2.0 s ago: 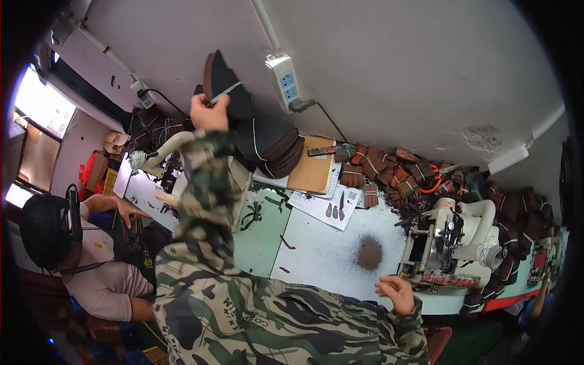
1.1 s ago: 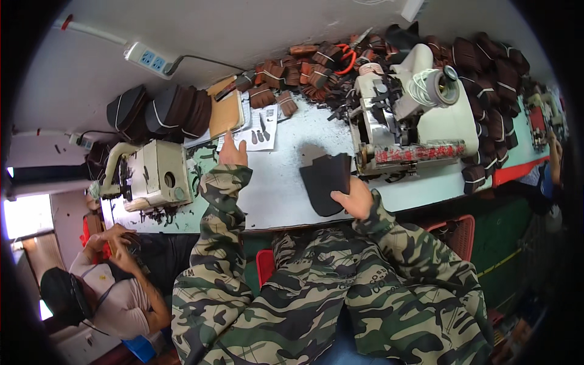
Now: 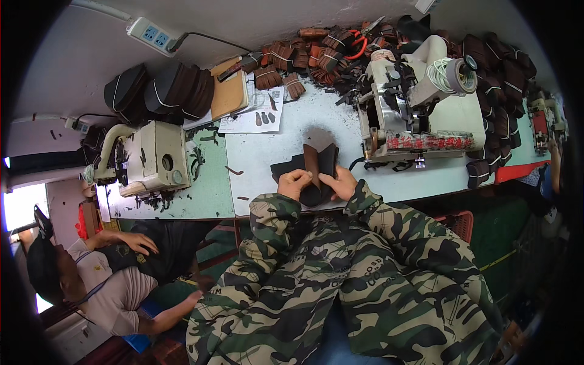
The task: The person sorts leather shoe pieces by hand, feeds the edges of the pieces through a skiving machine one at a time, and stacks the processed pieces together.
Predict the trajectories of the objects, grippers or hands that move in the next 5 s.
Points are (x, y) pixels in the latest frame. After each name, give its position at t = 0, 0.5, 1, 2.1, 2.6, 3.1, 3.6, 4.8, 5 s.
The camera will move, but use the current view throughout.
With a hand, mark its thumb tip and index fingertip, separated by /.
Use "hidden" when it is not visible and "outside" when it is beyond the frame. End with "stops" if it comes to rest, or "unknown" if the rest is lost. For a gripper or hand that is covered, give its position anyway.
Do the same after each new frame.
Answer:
stack of brown leather shoe pieces: (312, 173) (308, 168) (307, 168) (314, 170) (310, 168) (312, 168) (322, 162) stops
small stack of brown leather pieces: hidden hidden hidden hidden hidden hidden (297, 164) (258, 169) (258, 169)
left hand: (307, 174)/(310, 175) (311, 174)/(308, 173) (307, 171)/(308, 173) (316, 172)/(313, 170) (307, 174)/(307, 170) (306, 171)/(308, 169) (294, 165)/(292, 172) (327, 173)/(324, 162) (324, 172)/(322, 163)
right hand: (320, 176)/(321, 171) (321, 178)/(328, 169) (307, 184)/(323, 167) (318, 168)/(320, 168) (317, 169)/(319, 165) (317, 168)/(324, 164) (328, 153)/(336, 158) (330, 159)/(332, 158) (332, 159)/(332, 159)

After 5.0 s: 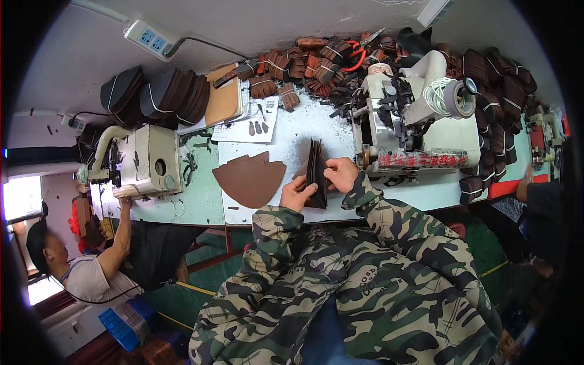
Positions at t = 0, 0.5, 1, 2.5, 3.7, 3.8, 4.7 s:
small stack of brown leather pieces: (250, 180) (250, 180) (250, 180) (231, 191) (282, 186) (280, 188) hidden
left hand: (314, 184)/(313, 176) (316, 184)/(314, 176) (335, 198)/(328, 178) (225, 184)/(230, 177) (260, 198)/(240, 189) (264, 201)/(251, 200) (306, 168)/(309, 157)
right hand: (324, 172)/(323, 172) (323, 173)/(324, 173) (332, 173)/(333, 166) (323, 180)/(341, 163) (324, 203)/(333, 183) (320, 205)/(327, 186) (379, 202)/(377, 189)

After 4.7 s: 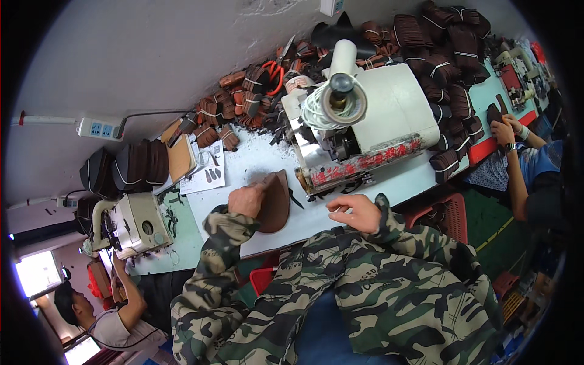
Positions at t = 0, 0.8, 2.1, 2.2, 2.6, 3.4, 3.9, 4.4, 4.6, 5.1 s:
brown leather piece with black back: (271, 198) (326, 179) (395, 127) (441, 96) (413, 108) (413, 108) (413, 108) hidden hidden hidden
brown leather piece with black back: hidden hidden hidden hidden (269, 211) (338, 178) (320, 190) (406, 107) (403, 111) (407, 112)
left hand: (261, 199)/(262, 188) (317, 158)/(310, 158) (286, 149)/(284, 153) (257, 180)/(251, 174) (257, 199)/(255, 193) (319, 159)/(313, 158) (307, 150)/(307, 162) (266, 142)/(268, 142) (266, 144)/(272, 145) (267, 137)/(277, 152)
right hand: (332, 216)/(330, 202) (354, 180)/(344, 173) (419, 138)/(409, 123) (441, 114)/(433, 93) (347, 186)/(343, 174) (359, 174)/(349, 163) (342, 200)/(334, 190) (421, 139)/(414, 129) (395, 145)/(393, 133) (373, 191)/(379, 181)

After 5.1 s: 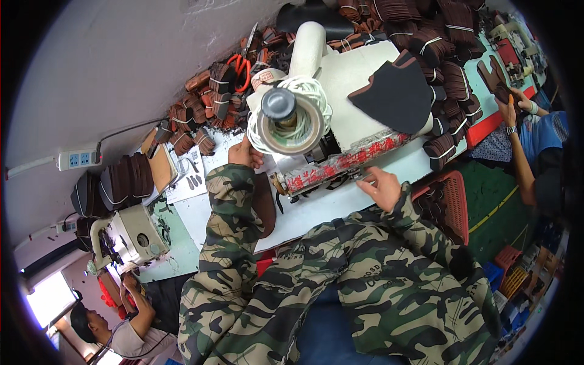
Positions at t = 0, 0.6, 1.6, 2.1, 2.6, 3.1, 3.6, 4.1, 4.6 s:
brown leather piece with black back: (395, 94) (388, 84) (392, 88) (392, 88) (392, 88) hidden hidden hidden hidden
brown leather piece with black back: hidden (255, 202) (291, 188) (327, 182) (367, 115) (392, 92) stops
brown leather piece with black back: hidden hidden hidden hidden hidden (263, 221) (275, 203) (337, 171) (306, 193)
left hand: (244, 133)/(257, 147) (244, 198)/(241, 190) (293, 152)/(286, 146) (286, 173)/(287, 186) (266, 150)/(267, 157) (256, 210)/(257, 203) (275, 160)/(272, 161) (294, 186)/(302, 195) (277, 152)/(279, 162)
right hand: (361, 183)/(367, 171) (379, 118)/(382, 101) (316, 196)/(304, 182) (345, 195)/(335, 182) (399, 139)/(386, 122) (335, 202)/(326, 191) (304, 192)/(291, 178) (360, 167)/(351, 156) (318, 217)/(309, 201)

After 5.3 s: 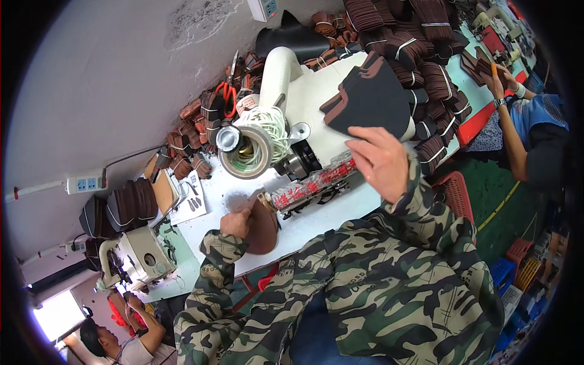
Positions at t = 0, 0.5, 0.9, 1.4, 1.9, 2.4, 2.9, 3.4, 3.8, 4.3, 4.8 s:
brown leather piece with black back: (259, 222) (265, 220) (321, 185) (306, 196) (366, 104) (366, 104) (366, 104) (366, 104) (366, 104) (366, 104) hidden
brown leather piece with black back: hidden hidden hidden hidden (264, 222) (261, 245) (277, 208) (332, 190) (295, 211) (414, 88) (373, 100)
brown leather piece with black back: hidden hidden hidden hidden hidden hidden hidden hidden hidden (259, 221) (276, 244)
left hand: (251, 221)/(249, 212) (264, 184)/(262, 188) (282, 182)/(281, 183) (278, 168)/(279, 180) (253, 209)/(248, 203) (253, 229)/(254, 229) (275, 172)/(265, 172) (291, 212)/(300, 220) (268, 180)/(269, 192) (245, 199)/(239, 194) (276, 234)/(269, 236)
right hand: (358, 155)/(354, 144) (296, 213)/(285, 199) (330, 175)/(319, 167) (327, 214)/(314, 203) (363, 155)/(353, 144) (318, 232)/(306, 224) (297, 211)/(285, 199) (350, 175)/(342, 166) (313, 225)/(298, 210) (409, 129)/(398, 109) (318, 225)/(306, 217)

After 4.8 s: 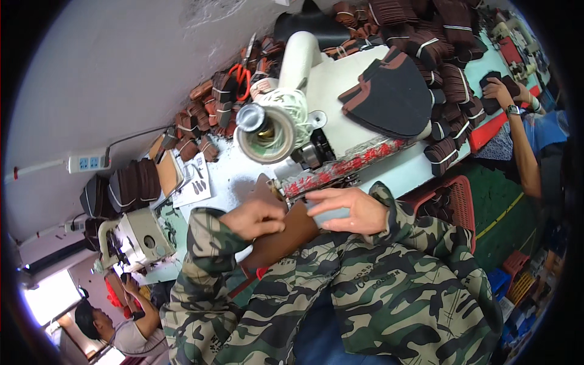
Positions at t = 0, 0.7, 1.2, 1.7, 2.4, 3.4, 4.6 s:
brown leather piece with black back: (281, 235) (288, 231) (290, 233) (290, 213) (294, 196) (368, 128) (396, 98)
left hand: (281, 224)/(274, 226) (280, 177)/(280, 173) (310, 247)/(314, 232) (284, 195)/(290, 194) (286, 157)/(277, 157) (258, 154)/(259, 157) (297, 164)/(288, 159)
right hand: (327, 219)/(315, 210) (320, 209)/(312, 200) (314, 236)/(313, 228) (307, 208)/(308, 192) (316, 198)/(305, 180) (406, 149)/(392, 131) (333, 185)/(323, 173)

